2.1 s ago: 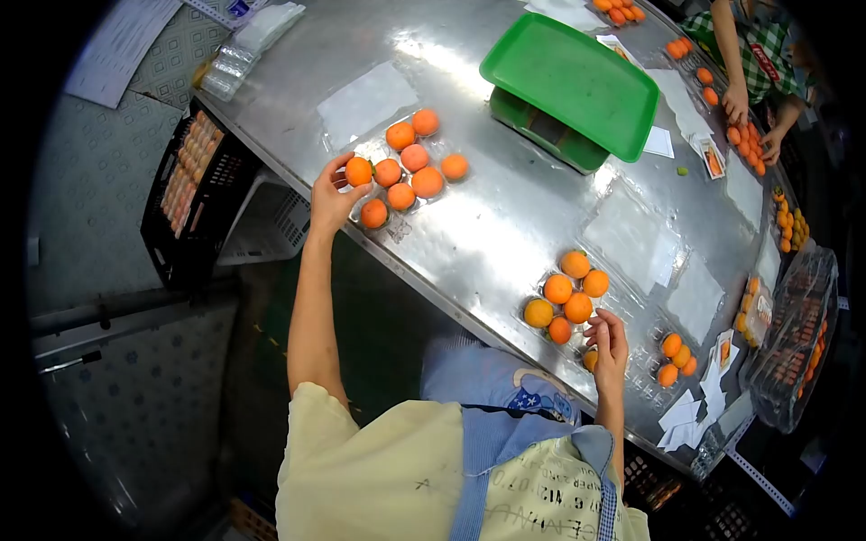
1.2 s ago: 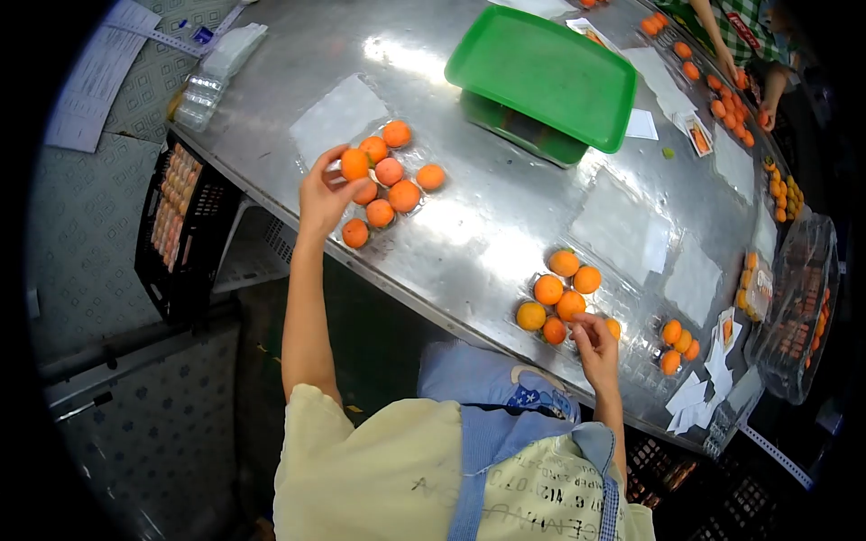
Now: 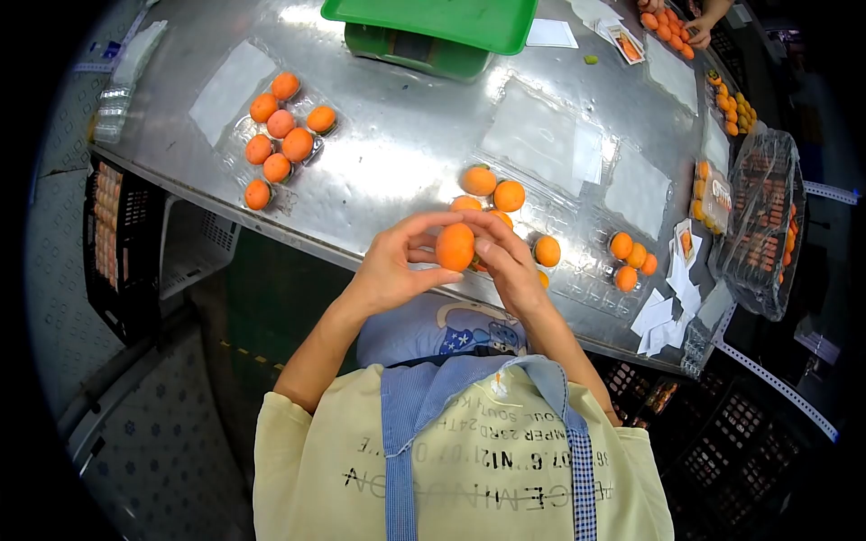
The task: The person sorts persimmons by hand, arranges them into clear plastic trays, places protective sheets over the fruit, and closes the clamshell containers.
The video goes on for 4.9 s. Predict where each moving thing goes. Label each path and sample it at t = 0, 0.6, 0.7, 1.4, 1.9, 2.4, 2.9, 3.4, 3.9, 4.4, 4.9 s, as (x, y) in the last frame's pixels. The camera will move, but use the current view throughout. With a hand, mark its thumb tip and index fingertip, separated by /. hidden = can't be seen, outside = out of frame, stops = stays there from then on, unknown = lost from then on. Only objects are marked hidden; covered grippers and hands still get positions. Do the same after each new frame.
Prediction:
orange persimmon: (455, 246) (385, 205) (306, 187) (239, 175) stops
yellow-orange persimmon: (509, 195) (509, 195) (509, 195) (509, 195) (509, 195) (509, 195) (510, 197) (523, 196) (520, 230) (517, 240) (603, 284)
left hand: (455, 278)/(457, 216) (391, 235)/(376, 182) (320, 209)/(293, 168) (245, 181)/(230, 169) (238, 186)/(226, 173) (307, 179)/(301, 159) (452, 219)/(457, 204) (476, 222)/(478, 192) (521, 259)/(527, 206) (513, 262)/(522, 215) (471, 242)/(474, 213)
right hand: (478, 243)/(463, 214) (471, 254)/(473, 211) (487, 249)/(485, 219) (478, 259)/(474, 244) (475, 257)/(472, 242) (538, 221)/(547, 204) (514, 210)/(525, 184) (533, 202)/(532, 184) (550, 230)/(514, 207) (525, 231)/(501, 215) (597, 288)/(612, 273)

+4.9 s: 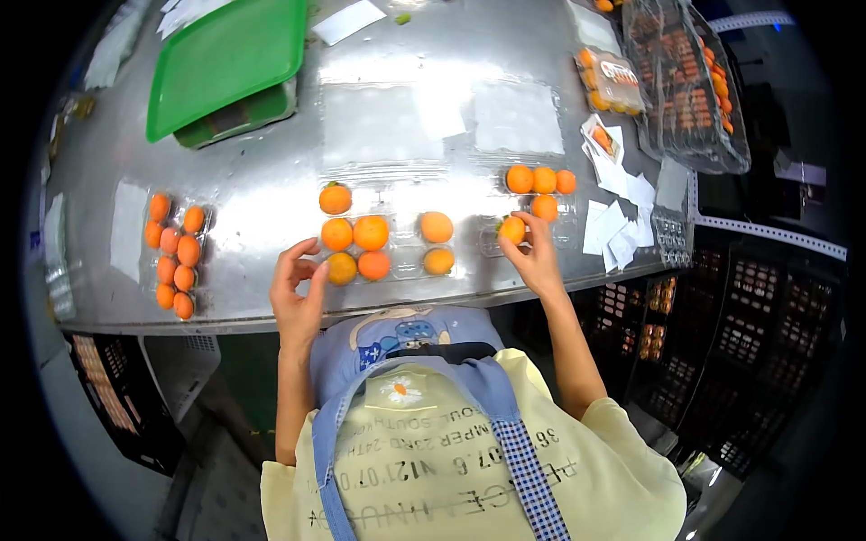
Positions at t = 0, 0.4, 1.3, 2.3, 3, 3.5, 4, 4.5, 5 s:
yellow-orange persimmon: (436, 227) (436, 227) (435, 225) (555, 237) (547, 239) stops
small yellow persimmon: (438, 261) (438, 261) (438, 261) (438, 261) (438, 261) (438, 261) (440, 260) (433, 259) (494, 265)
left hand: (327, 268)/(315, 242) (341, 262)/(339, 244) (320, 281)/(318, 266) (387, 290)/(386, 277) (449, 293)/(446, 280) (451, 287)/(444, 268) (457, 276)/(450, 253) (446, 274)/(429, 261) (478, 272)/(499, 278)
right hand: (500, 239)/(513, 215) (513, 245)/(536, 230) (438, 244)/(438, 212) (550, 252)/(567, 226) (554, 257)/(560, 230) (555, 254)/(563, 233) (561, 225)/(573, 207) (558, 221)/(566, 206) (505, 294)/(496, 251)

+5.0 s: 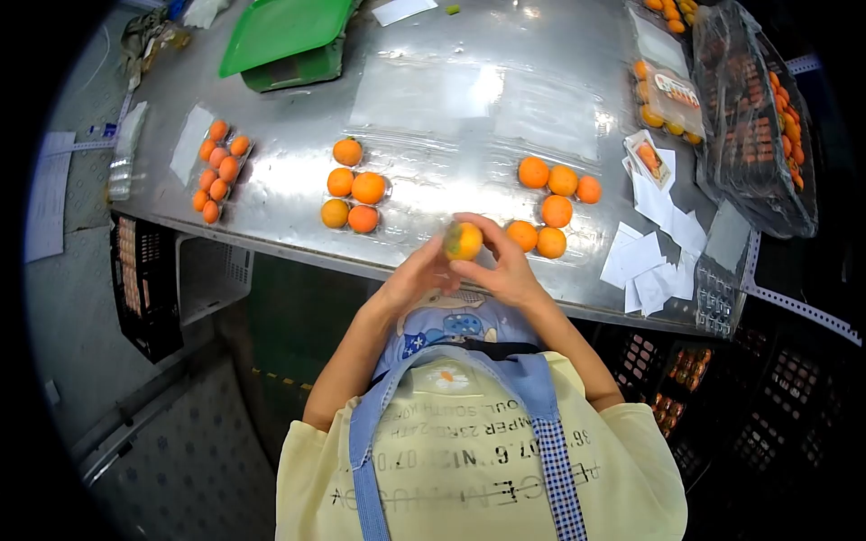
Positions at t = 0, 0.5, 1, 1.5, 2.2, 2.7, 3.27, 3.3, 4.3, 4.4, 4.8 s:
small yellow persimmon: (463, 241) (423, 234) (406, 232) (422, 226) stops
red-orange persimmon: (363, 218) (363, 218) (363, 218) (360, 218) (765, 101) hidden hidden hidden hidden hidden hidden
orange persimmon: (341, 183) (341, 183) (341, 183) (341, 183) (341, 183) (341, 183) (343, 187) (342, 186) (321, 184) (323, 184) (328, 177)
left hand: (434, 237)/(465, 257) (325, 240)/(333, 234) (316, 225)/(316, 214) (314, 210)/(317, 201) (324, 200)/(327, 188) (338, 203)/(341, 192) (334, 199)/(335, 186) (332, 197)/(332, 183) (331, 204)/(323, 169) (331, 206)/(326, 170) (329, 182)/(346, 173)
right hand: (454, 267)/(460, 221) (424, 249)/(423, 217) (389, 239)/(385, 208) (357, 222)/(347, 206) (781, 119)/(770, 101) (382, 171)/(382, 147) (347, 186)/(336, 172) (347, 185)/(336, 170) (329, 182)/(339, 164) (336, 178)/(342, 166) (337, 197)/(339, 160)

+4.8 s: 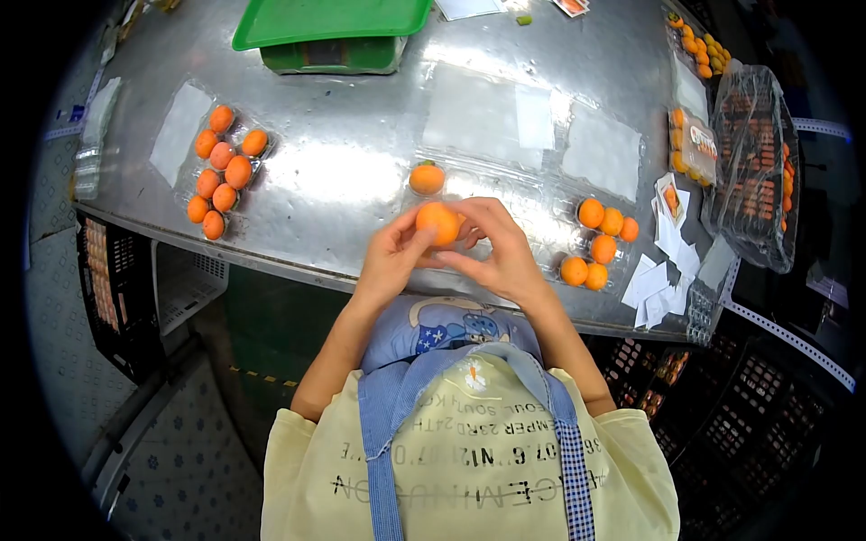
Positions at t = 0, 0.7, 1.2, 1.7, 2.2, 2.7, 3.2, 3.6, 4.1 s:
orange persimmon: (437, 223) (463, 236) (486, 250) (573, 203) stops
orange persimmon with green calyx: (426, 177) (426, 177) (426, 177) (426, 177) (426, 177) (423, 181) (441, 206) (437, 219) (542, 223)
left hand: (430, 225)/(437, 209) (442, 232)/(450, 216) (475, 224)/(484, 232) (432, 212)/(441, 203) (411, 210)/(419, 202) (384, 211)/(392, 201) (449, 238)/(433, 172) (444, 241)/(433, 196) (432, 236)/(421, 190)
right hand: (451, 250)/(454, 205) (469, 266)/(471, 213) (491, 274)/(494, 230) (569, 215)/(586, 193) (565, 209)/(580, 185) (427, 190)/(423, 161) (457, 203)/(444, 186) (445, 238)/(449, 200) (531, 240)/(552, 214)

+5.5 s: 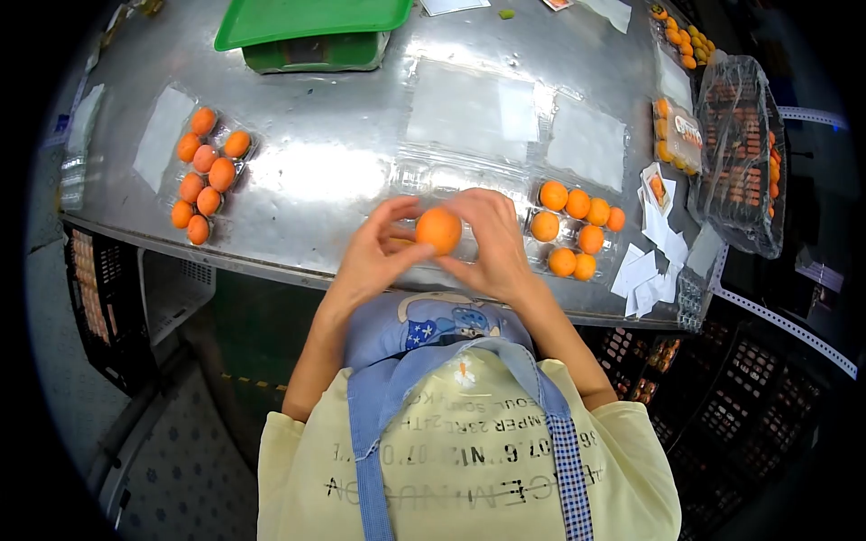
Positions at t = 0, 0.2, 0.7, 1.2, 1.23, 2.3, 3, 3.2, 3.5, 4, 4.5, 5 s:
large orange persimmon: (438, 230) (434, 236) (434, 234) (438, 240) (437, 241) (434, 240) (538, 268) (551, 262) (578, 234) (570, 232) stops
left hand: (426, 246)/(420, 203) (443, 266)/(439, 205) (444, 263)/(425, 203) (447, 264)/(440, 216) (448, 265)/(441, 216) (420, 216)/(443, 229) (451, 254)/(456, 235) (450, 262)/(455, 242) (451, 263)/(456, 246) (439, 254)/(443, 236) (401, 220)/(399, 201) (412, 134)/(410, 138)
right hand: (445, 253)/(447, 206) (454, 266)/(459, 223) (469, 238)/(468, 232) (440, 238)/(446, 218) (444, 234)/(448, 218) (447, 263)/(450, 217) (541, 289)/(560, 258) (551, 282)/(573, 255) (577, 251)/(597, 227) (575, 250)/(585, 226) (566, 242)/(574, 229) (510, 274)/(504, 277)

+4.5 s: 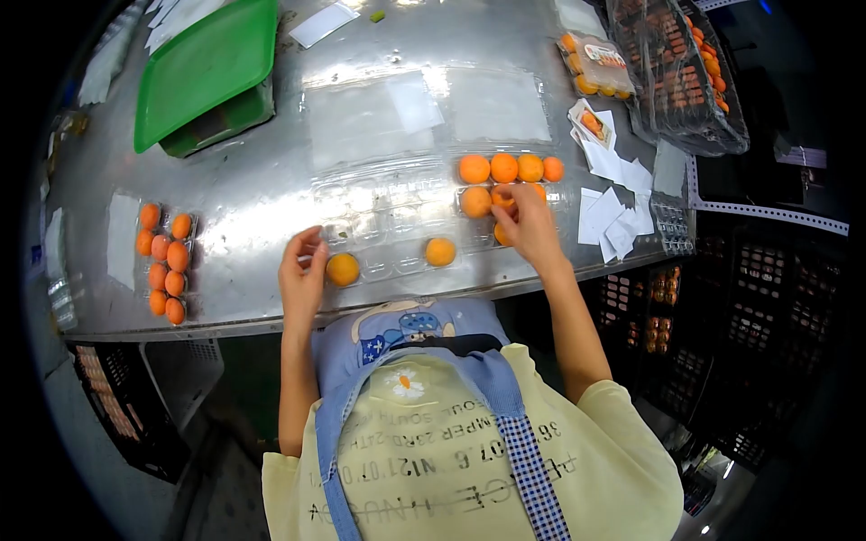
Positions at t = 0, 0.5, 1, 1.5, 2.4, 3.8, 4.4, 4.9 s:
small yellow persimmon: (440, 252) (440, 252) (496, 257) (660, 271) (662, 240) stops
greenish-yellow persimmon: (342, 269) (342, 269) (392, 316) (654, 303) (734, 269) stops
clear plastic clamshell with white sheet: (376, 179) (378, 173) (397, 168) (625, 198) (602, 184) (619, 194) hidden hidden
clear plastic clamshell with white sheet: (671, 196) (671, 196) (671, 196) (671, 196) (671, 196) (711, 263) (685, 205) (366, 283)
left hand: (324, 246)/(319, 229) (316, 164)/(319, 167) (313, 174)/(324, 188) (599, 187)/(594, 197) (606, 180)/(599, 187) (652, 170)/(643, 167) (673, 201)/(662, 198) (349, 388)/(343, 361)
right hand: (496, 210)/(500, 194) (456, 261)/(452, 266) (515, 260)/(510, 264) (667, 273)/(662, 276) (693, 255)/(703, 263) (704, 311)/(704, 308) (707, 264)/(709, 255) (512, 334)/(514, 311)

